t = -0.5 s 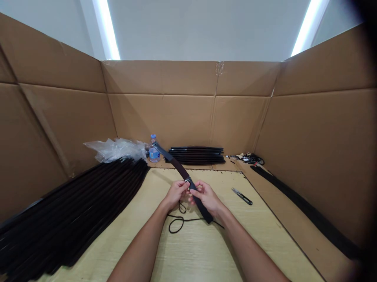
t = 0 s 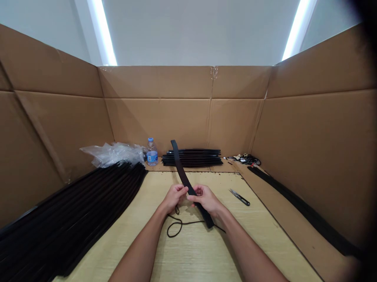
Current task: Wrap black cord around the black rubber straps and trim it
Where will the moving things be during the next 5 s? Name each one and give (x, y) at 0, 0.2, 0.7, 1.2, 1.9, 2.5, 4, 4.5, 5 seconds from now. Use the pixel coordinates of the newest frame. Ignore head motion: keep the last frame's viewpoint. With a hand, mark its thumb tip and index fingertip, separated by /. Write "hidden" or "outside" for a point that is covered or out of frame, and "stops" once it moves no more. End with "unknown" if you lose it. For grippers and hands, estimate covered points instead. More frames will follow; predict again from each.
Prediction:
left hand: (189, 188)/(184, 195) (189, 187)/(186, 195) (191, 185)/(187, 193) (192, 185)/(191, 189) (187, 182)/(181, 189) (189, 185)/(189, 190) (188, 183)/(185, 189) (189, 182)/(188, 190) (189, 185)/(183, 189)
right hand: (187, 198)/(192, 194) (188, 193)/(193, 191) (188, 194)/(192, 192) (192, 182)/(191, 191) (191, 184)/(194, 190) (188, 196)/(195, 191) (191, 183)/(192, 186) (194, 180)/(192, 187) (187, 192)/(189, 189)

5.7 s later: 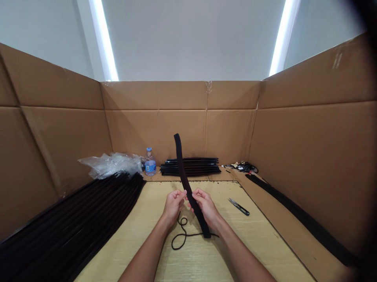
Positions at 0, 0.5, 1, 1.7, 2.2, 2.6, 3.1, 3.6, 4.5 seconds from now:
black cord: (186, 235) (185, 234) (185, 233) (183, 230) (184, 228) (184, 227) (185, 226) stops
right hand: (191, 193)/(192, 197) (188, 198)/(191, 196) (192, 191)/(191, 196) (192, 191)/(191, 197) (186, 199)/(188, 191) (191, 192)/(190, 197) (187, 197)/(187, 193) (191, 192)/(190, 200) (190, 192)/(190, 198)

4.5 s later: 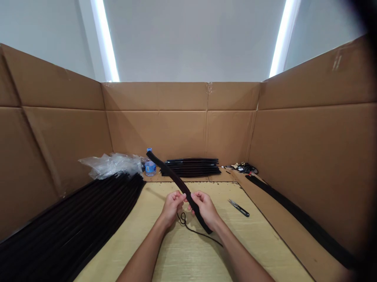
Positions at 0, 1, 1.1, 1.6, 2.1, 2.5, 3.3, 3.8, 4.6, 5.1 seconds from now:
black cord: (187, 227) (187, 232) (188, 232) (193, 230) (194, 231) (194, 233) (194, 233) (195, 235) stops
right hand: (190, 193)/(190, 199) (186, 202)/(187, 198) (186, 201)/(191, 198) (192, 192)/(192, 198) (187, 200)/(191, 197) (194, 190)/(191, 199) (188, 197)/(186, 195) (192, 191)/(194, 199) (187, 201)/(190, 196) (193, 190)/(192, 199)

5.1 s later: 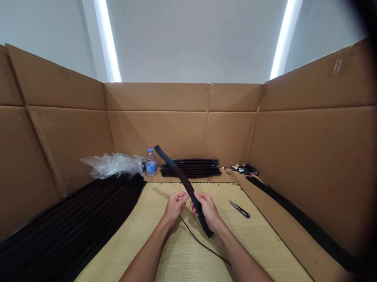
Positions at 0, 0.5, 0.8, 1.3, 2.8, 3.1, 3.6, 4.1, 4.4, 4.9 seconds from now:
black rubber strap: (188, 186) (186, 188) (187, 187) (185, 188) (184, 186) (182, 189) (177, 187) (179, 188) (182, 190) (179, 185)
left hand: (190, 195)/(187, 200) (190, 195)/(185, 200) (190, 195)/(186, 200) (189, 196)/(183, 200) stops
right hand: (194, 190)/(193, 199) (192, 193)/(192, 200) (193, 192)/(194, 200) (188, 199)/(186, 197) (191, 196)/(191, 197) (185, 209)/(186, 202) (186, 206)/(187, 197) (188, 199)/(186, 198) (186, 206)/(189, 202) (185, 202)/(188, 197)

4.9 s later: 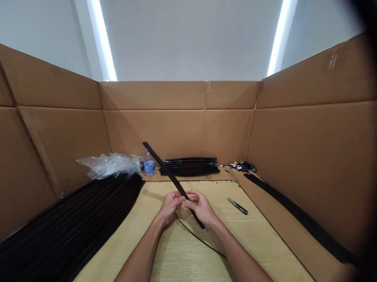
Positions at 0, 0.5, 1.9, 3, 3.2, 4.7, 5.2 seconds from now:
black cord: (196, 237) (194, 235) (196, 232) (197, 233) (197, 230) (208, 225) (209, 227)
left hand: (186, 197)/(179, 200) (189, 198)/(189, 200) (186, 199)/(181, 201) (186, 196)/(181, 201) (187, 196)/(182, 201) (185, 192)/(182, 189) (185, 192)/(182, 188)
right hand: (183, 201)/(186, 195) (189, 194)/(188, 200) (190, 193)/(191, 201) (185, 198)/(189, 198) (189, 192)/(187, 200) unknown

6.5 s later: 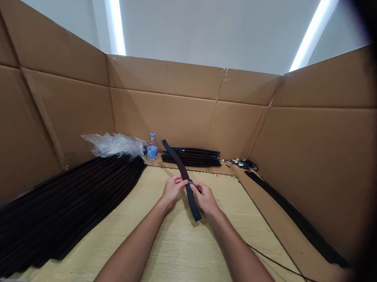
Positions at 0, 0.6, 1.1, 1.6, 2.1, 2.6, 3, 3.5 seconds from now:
black rubber strap: (186, 177) (187, 177) (186, 176) (187, 177) (189, 178) (188, 183) (181, 191) (180, 197)
black thread snips: (194, 186) (197, 186) (198, 186) (204, 184) (209, 184) (211, 181) (208, 185) (210, 187)
left hand: (189, 181)/(188, 178) (190, 182)/(188, 178) (191, 181)/(189, 178) (192, 182)/(190, 178) (196, 186)/(193, 181) (195, 198)/(194, 185) (195, 202)/(197, 195) (200, 205)/(198, 199)
right hand: (191, 185)/(190, 190) (192, 185)/(191, 190) (192, 182)/(192, 191) (195, 181)/(200, 188) (195, 182)/(205, 188) (197, 187)/(207, 186) (195, 194)/(205, 189) (199, 197)/(208, 192)

